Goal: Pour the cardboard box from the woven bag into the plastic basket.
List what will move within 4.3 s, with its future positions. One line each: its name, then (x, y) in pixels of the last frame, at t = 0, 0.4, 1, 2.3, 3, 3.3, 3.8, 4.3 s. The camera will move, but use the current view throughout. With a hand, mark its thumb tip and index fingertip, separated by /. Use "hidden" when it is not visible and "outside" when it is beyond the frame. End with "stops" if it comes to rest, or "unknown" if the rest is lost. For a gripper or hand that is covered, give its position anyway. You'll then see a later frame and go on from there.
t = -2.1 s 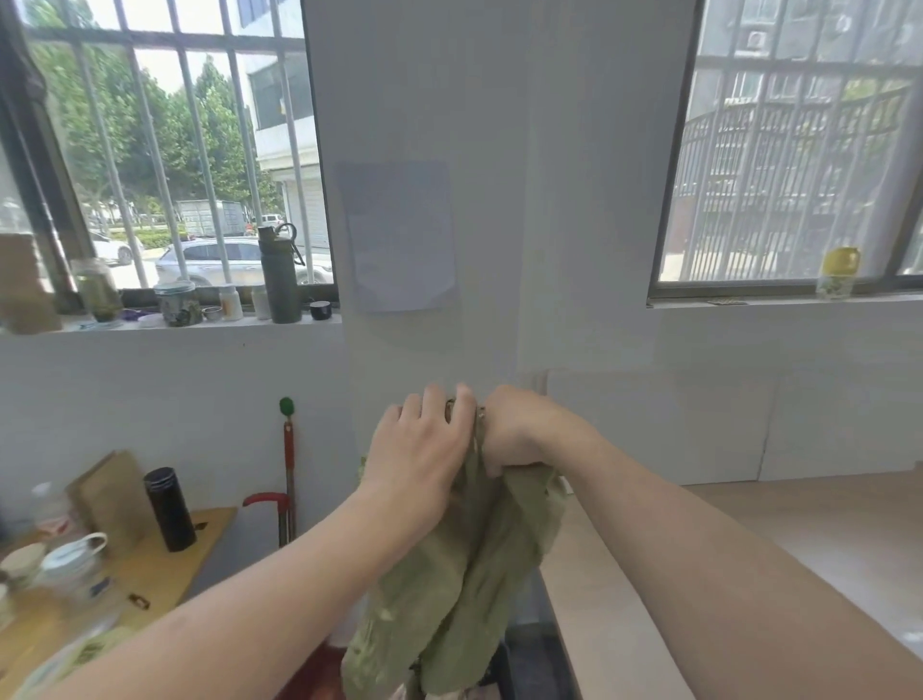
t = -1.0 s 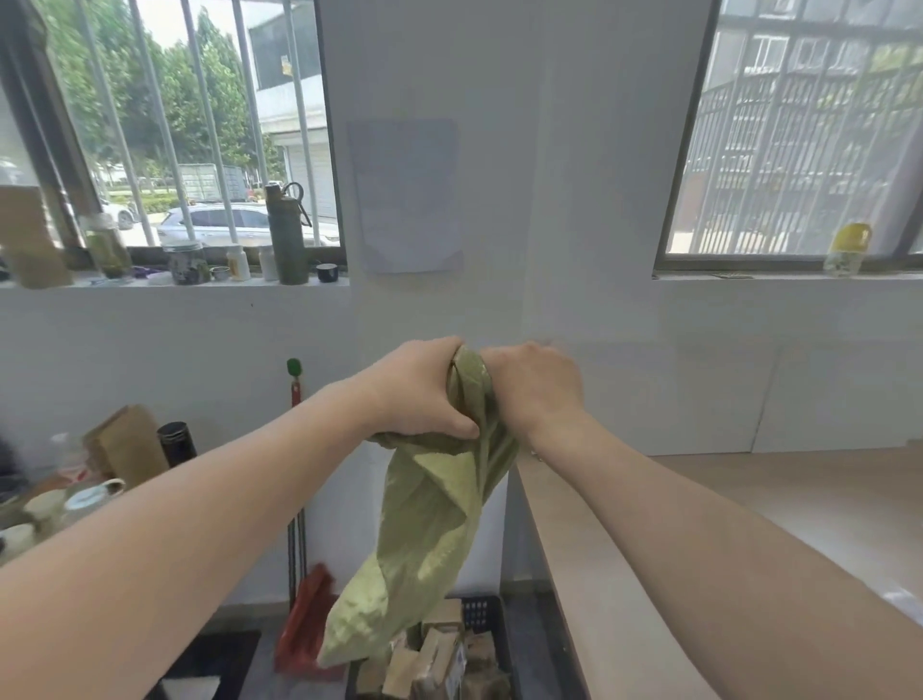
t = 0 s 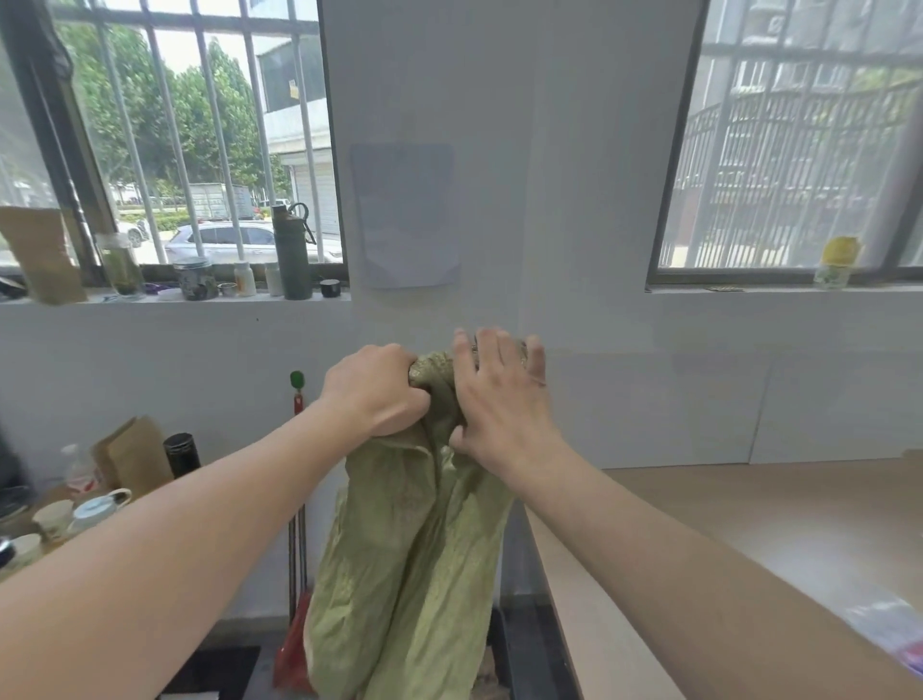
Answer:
green woven bag: (411, 534) (406, 533) (421, 513) (421, 516) (420, 525) (432, 519) (446, 498) (452, 493)
left hand: (413, 398)/(406, 400) (421, 416)/(404, 408) (430, 421)/(416, 375) (447, 429)/(439, 392) (413, 405)/(411, 387) (418, 386)/(425, 387) (449, 403)/(439, 394) (434, 426)/(430, 369)
right hand: (462, 433)/(470, 340) (495, 399)/(481, 363) (486, 398)/(479, 393) (483, 400)/(475, 383) (445, 429)/(466, 398) (434, 427)/(463, 339) (487, 390)/(488, 366) (481, 420)/(489, 405)

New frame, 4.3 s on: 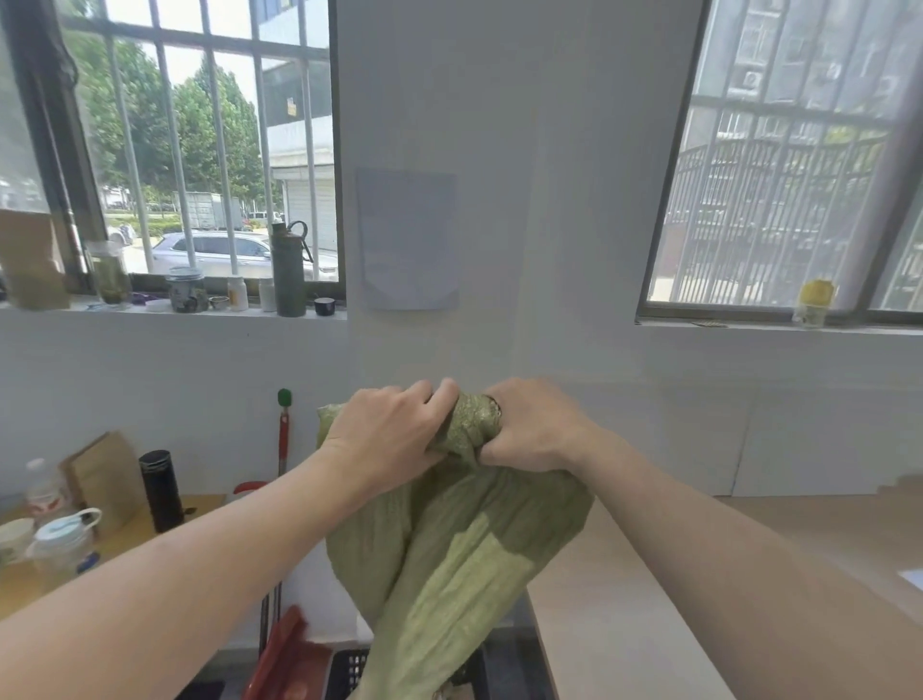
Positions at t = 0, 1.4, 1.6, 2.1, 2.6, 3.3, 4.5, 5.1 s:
green woven bag: (454, 527) (441, 488) (457, 487) (465, 496) (455, 488) (478, 477) (444, 493) (464, 461)
left hand: (437, 456)/(435, 398) (422, 432)/(441, 373) (433, 410)/(445, 384) (457, 393)/(447, 392) (483, 425)/(460, 414) (462, 411)/(478, 374) (493, 449)/(499, 370) (440, 444)/(465, 398)
right hand: (486, 453)/(494, 437) (501, 409)/(487, 408) (501, 423)/(497, 416) (501, 448)/(506, 355) (545, 409)/(522, 389) (528, 410)/(505, 388) (541, 417)/(536, 391) (518, 444)/(526, 432)

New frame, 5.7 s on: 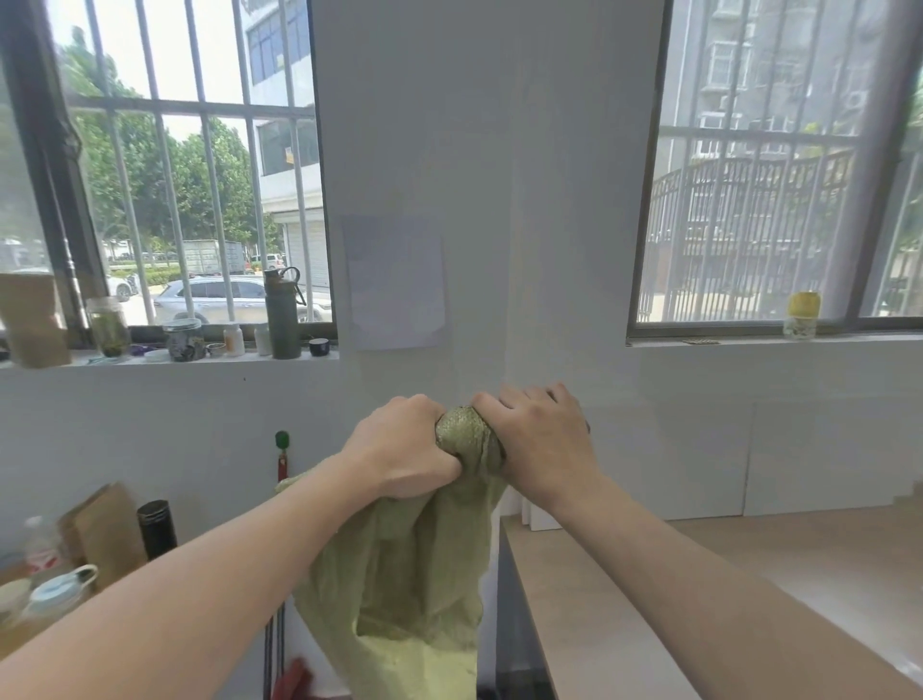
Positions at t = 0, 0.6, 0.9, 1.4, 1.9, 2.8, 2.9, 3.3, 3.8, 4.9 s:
green woven bag: (411, 534) (431, 540) (458, 492) (460, 504) (432, 534) (433, 509) (437, 506) (443, 505) (438, 472) (450, 469)
left hand: (443, 462)/(428, 455) (448, 508)/(462, 404) (431, 465)/(450, 423) (456, 445)/(444, 440) (452, 485)/(440, 471) (424, 474)/(423, 435) (422, 471)/(420, 438) (452, 477)/(433, 453) (448, 484)/(433, 380) (454, 448)/(432, 444)
right hand: (514, 448)/(493, 422) (510, 462)/(495, 445) (509, 469)/(498, 436) (507, 474)/(489, 388) (518, 455)/(495, 434) (448, 527)/(454, 415) (463, 510)/(463, 414) (501, 457)/(485, 433) (482, 447)/(476, 441) (510, 456)/(487, 413)

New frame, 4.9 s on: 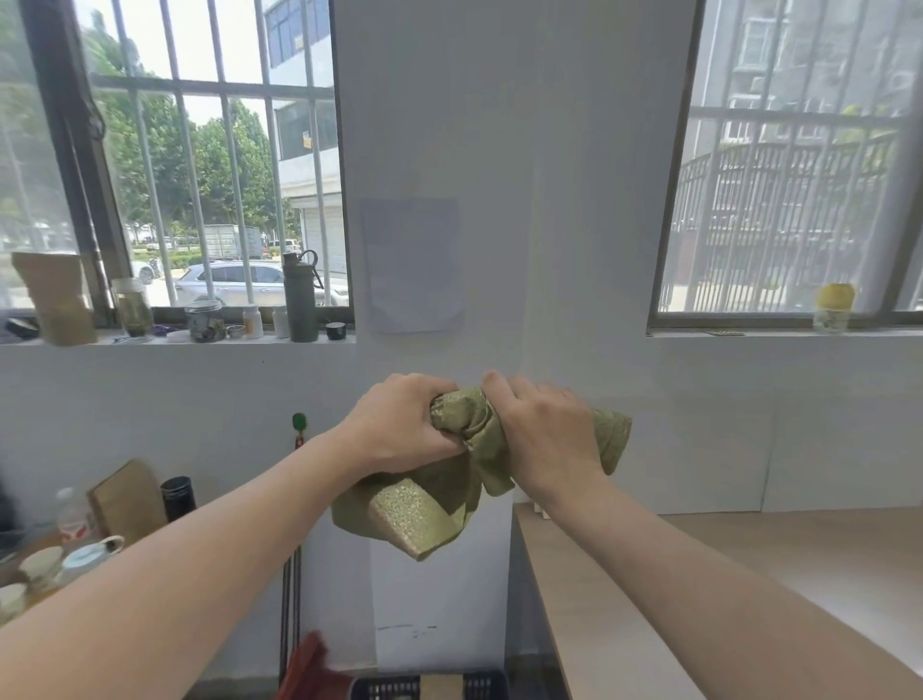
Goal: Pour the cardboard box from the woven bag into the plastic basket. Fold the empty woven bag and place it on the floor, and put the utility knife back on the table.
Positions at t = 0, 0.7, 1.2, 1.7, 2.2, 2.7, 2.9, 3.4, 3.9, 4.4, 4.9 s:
green woven bag: (469, 455) (455, 442) (441, 498) (418, 625) outside outside outside outside outside stops
left hand: (473, 433)/(451, 429) (375, 462)/(431, 391) (374, 507)/(408, 468) (376, 613)/(411, 582) outside outside outside outside outside outside outside
right hand: (530, 443)/(507, 399) (495, 442)/(490, 421) (472, 503)/(471, 484) (433, 633)/(445, 626) outside outside outside outside outside outside outside

